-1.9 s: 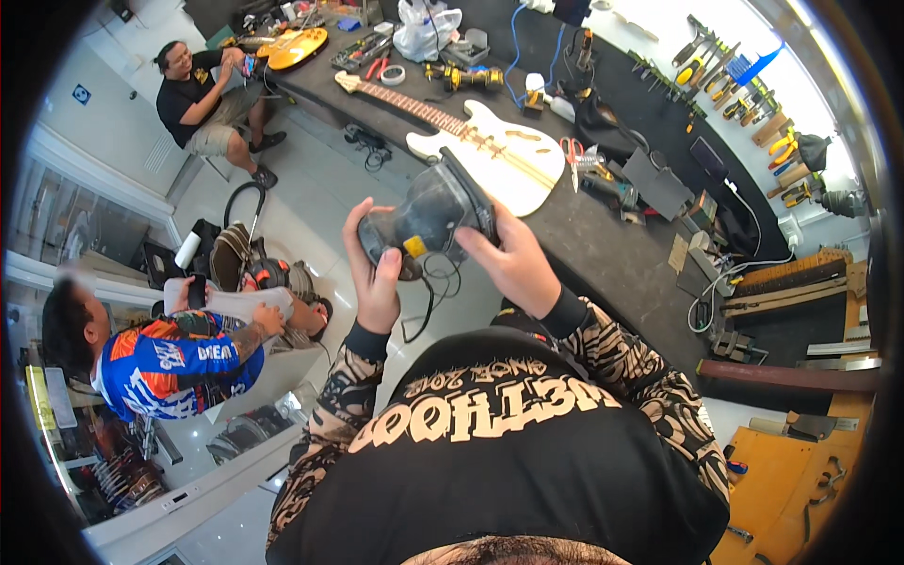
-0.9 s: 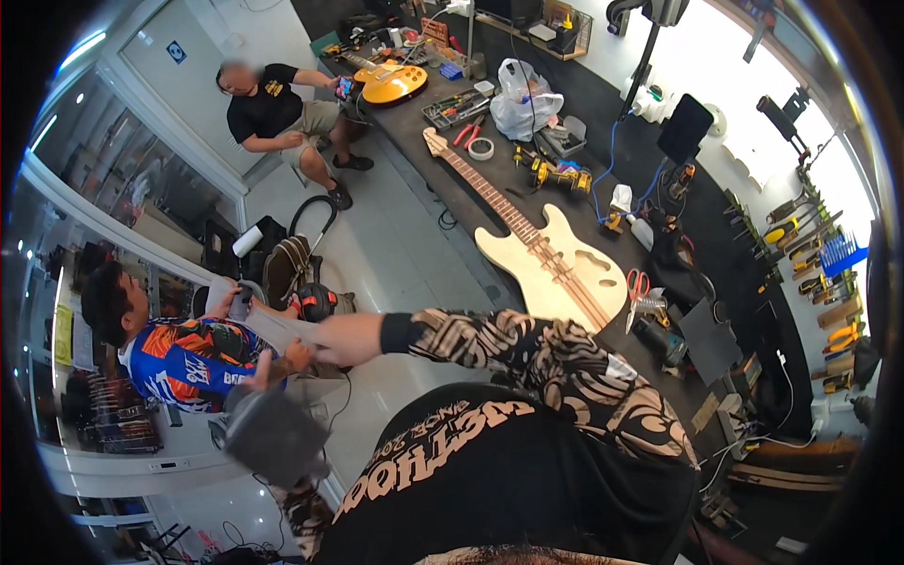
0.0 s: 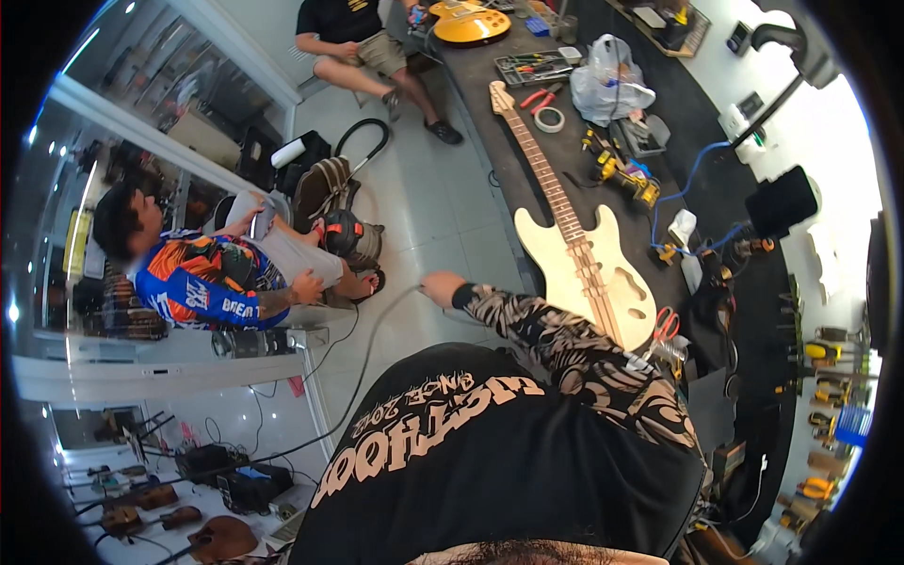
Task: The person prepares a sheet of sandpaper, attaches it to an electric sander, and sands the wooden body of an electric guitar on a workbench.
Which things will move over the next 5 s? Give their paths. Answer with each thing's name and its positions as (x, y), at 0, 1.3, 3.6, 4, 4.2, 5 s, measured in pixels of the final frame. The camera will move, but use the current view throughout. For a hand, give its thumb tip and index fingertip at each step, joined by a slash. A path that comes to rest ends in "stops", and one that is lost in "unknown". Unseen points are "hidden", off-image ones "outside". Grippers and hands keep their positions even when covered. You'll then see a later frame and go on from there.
black electric palm sander: hidden (269, 191) (338, 125) (331, 153) (343, 154) (387, 140)
black power cord with plug: (421, 288) (493, 48) (631, 133) (608, 151) (614, 147) (619, 106)
left hand: (189, 482)/(176, 406) (233, 176)/(262, 143) (300, 107)/(320, 104) (311, 129)/(311, 130) (328, 135)/(324, 133) (377, 122)/(375, 110)
right hand: (418, 292)/(421, 289) (517, 30)/(516, 29) (631, 140)/(631, 143) (596, 166)/(601, 168) (610, 169)/(608, 161) (625, 205)/(622, 195)

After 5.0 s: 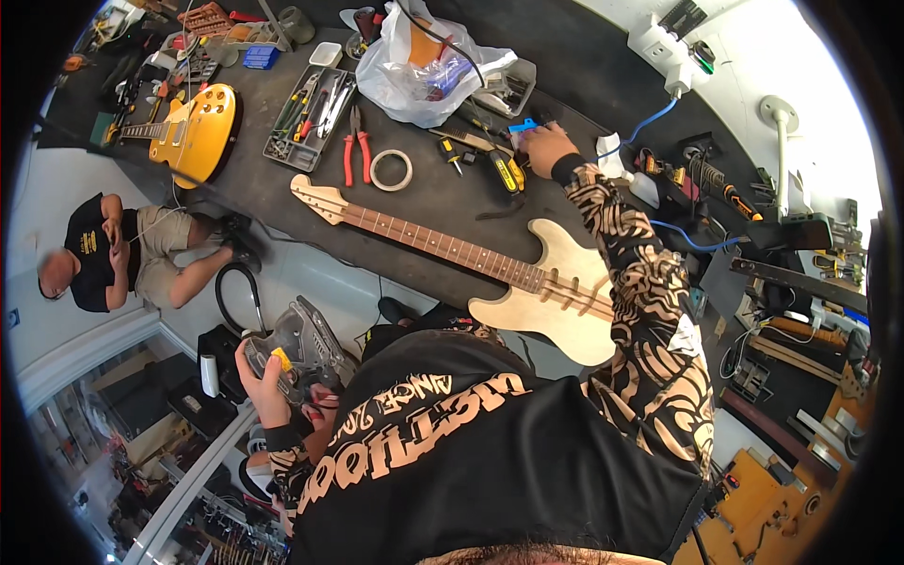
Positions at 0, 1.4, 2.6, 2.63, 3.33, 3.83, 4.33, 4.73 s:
black electric palm sander: (297, 353) (305, 353) (300, 355) (301, 355) (299, 350) (302, 349) (298, 374) (374, 382)
black power cord with plug: (477, 78) (477, 78) (533, 81) (542, 78) (650, 62) (660, 55) hidden hidden
left hand: (272, 356)/(250, 337) (275, 356)/(257, 342) (272, 360)/(253, 342) (271, 360)/(252, 343) (274, 357)/(256, 337) (272, 355)/(255, 337) (262, 387)/(281, 376) (344, 389)/(346, 377)
right hand: (535, 158)/(521, 145) (530, 135)/(512, 87) (541, 80)/(518, 80) (549, 78)/(524, 77) (632, 53)/(621, 61) (644, 44)/(635, 58) (595, 127)/(620, 122) (611, 323)/(623, 308)

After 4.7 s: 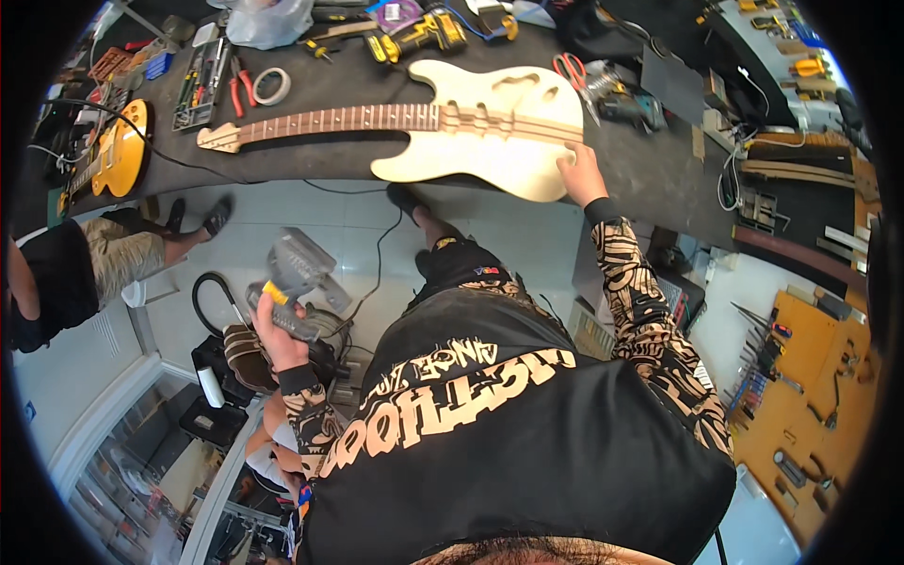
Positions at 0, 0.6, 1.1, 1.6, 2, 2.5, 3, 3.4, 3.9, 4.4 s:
black electric palm sander: (297, 282) (485, 190) (523, 169) (529, 178) (537, 192) (552, 200) (545, 192) (534, 197) (542, 179) (551, 172)
unfinished pale wood electric guitar: (483, 127) (509, 135) (524, 133) (519, 135) (524, 138) (536, 148) (522, 141) (505, 138) (495, 134) (493, 132)
left hand: (263, 295)/(268, 285) (485, 208)/(464, 161) (523, 184)/(510, 140) (525, 192)/(517, 149) (530, 215)/(531, 169) (547, 223)/(563, 181) (538, 221)/(556, 174) (531, 231)/(544, 182) (537, 211)/(546, 161) (546, 202)/(555, 150)
right hand: (554, 157)/(564, 141) (559, 154)/(553, 127) (571, 138)/(567, 123) (569, 144)/(559, 126) (568, 142)/(559, 124) (570, 134)/(562, 118) (532, 80)/(529, 75) (515, 67)/(508, 61) (511, 67)/(498, 60) (510, 66)/(497, 57)

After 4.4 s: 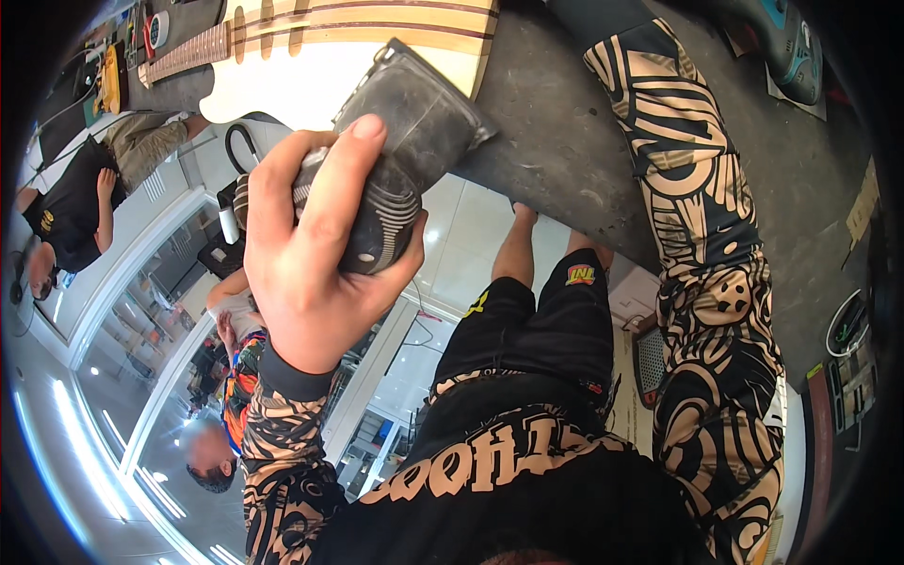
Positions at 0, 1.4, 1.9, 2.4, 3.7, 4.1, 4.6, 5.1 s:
black electric palm sander: (395, 153) (376, 163) (321, 209) (325, 210) (303, 228) (317, 221) (369, 195) (374, 181)
unfinished pale wood electric guitar: (339, 40) (319, 54) (332, 75) (353, 48) (375, 66) (379, 71) (355, 74) (334, 82)
left hand: (396, 208)/(365, 108) (386, 209)/(345, 104) (339, 264)/(278, 203) (376, 248)/(299, 191) (331, 248)/(259, 223) (355, 240)/(277, 210) (419, 231)/(352, 164) (418, 216)/(352, 139)

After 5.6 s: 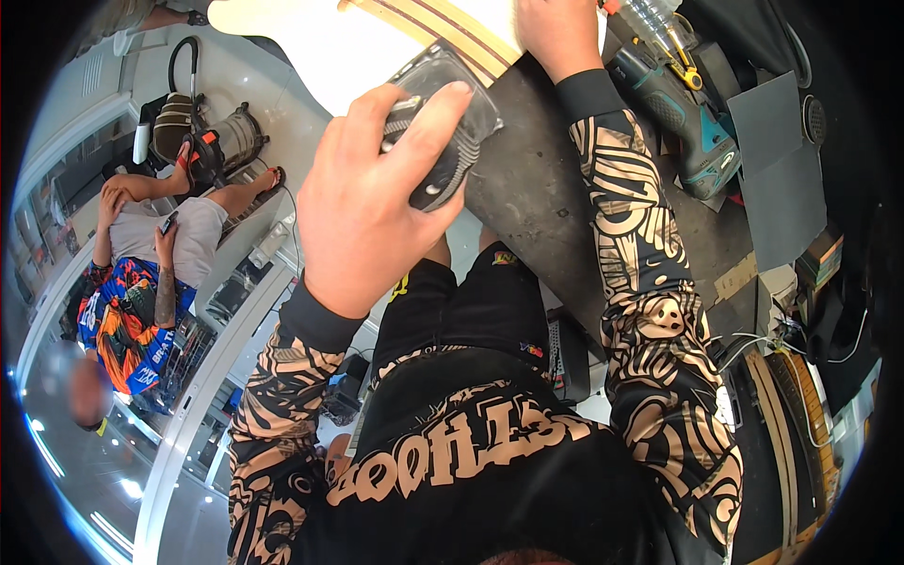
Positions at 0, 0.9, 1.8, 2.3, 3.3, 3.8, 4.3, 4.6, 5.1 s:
black electric palm sander: (438, 124) (407, 127) (384, 125) (330, 139) (300, 156) (280, 174) (298, 177) (357, 154) (310, 165)
unfinished pale wood electric guitar: (395, 25) (416, 26) (417, 12) (424, 27) (407, 36) (393, 53) (399, 58) (378, 50) (387, 60)
left hand: (440, 172)/(465, 89) (431, 183)/(442, 106) (420, 172)/(400, 92) (341, 178)/(304, 111) (326, 182)/(250, 126) (300, 191)/(226, 152) (326, 195)/(246, 152) (410, 183)/(315, 110) (334, 183)/(252, 137)

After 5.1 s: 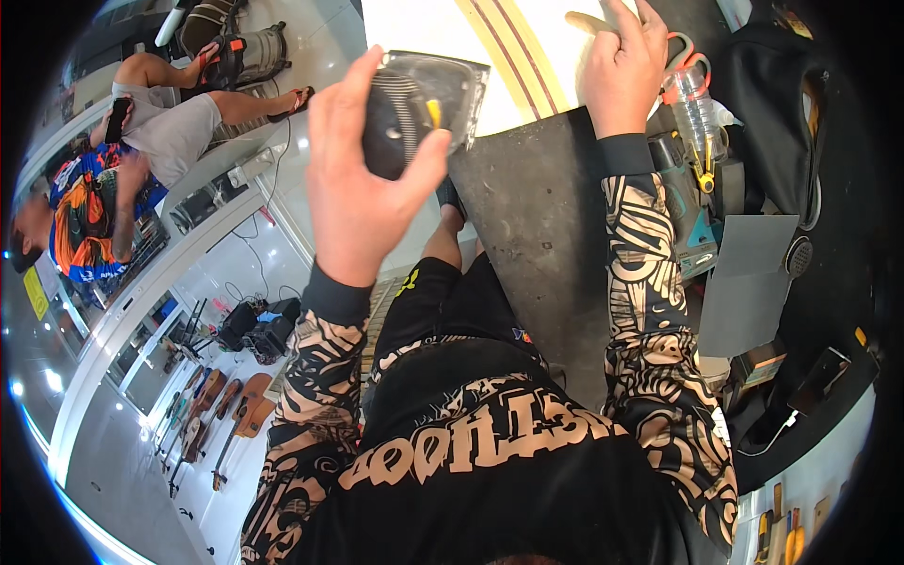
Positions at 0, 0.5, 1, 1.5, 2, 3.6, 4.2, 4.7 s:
black electric palm sander: (421, 110) (430, 101) (500, 108) (415, 77) (427, 67) (347, 78) (377, 67) (495, 81)
unfinished pale wood electric guitar: (501, 49) (502, 43) (492, 13) (506, 35) (499, 13) (488, 36) (493, 43) (489, 4)
left hand: (429, 137)/(380, 52) (439, 124)/(394, 31) (523, 140)/(488, 30) (430, 87)/outside (457, 96)/(409, 9) (347, 78)/(304, 22) (389, 64)/outside (515, 114)/(489, 22)
right hand: (621, 38)/outside (618, 34)/outside (612, 33)/outside (613, 33)/outside (610, 34)/outside stops

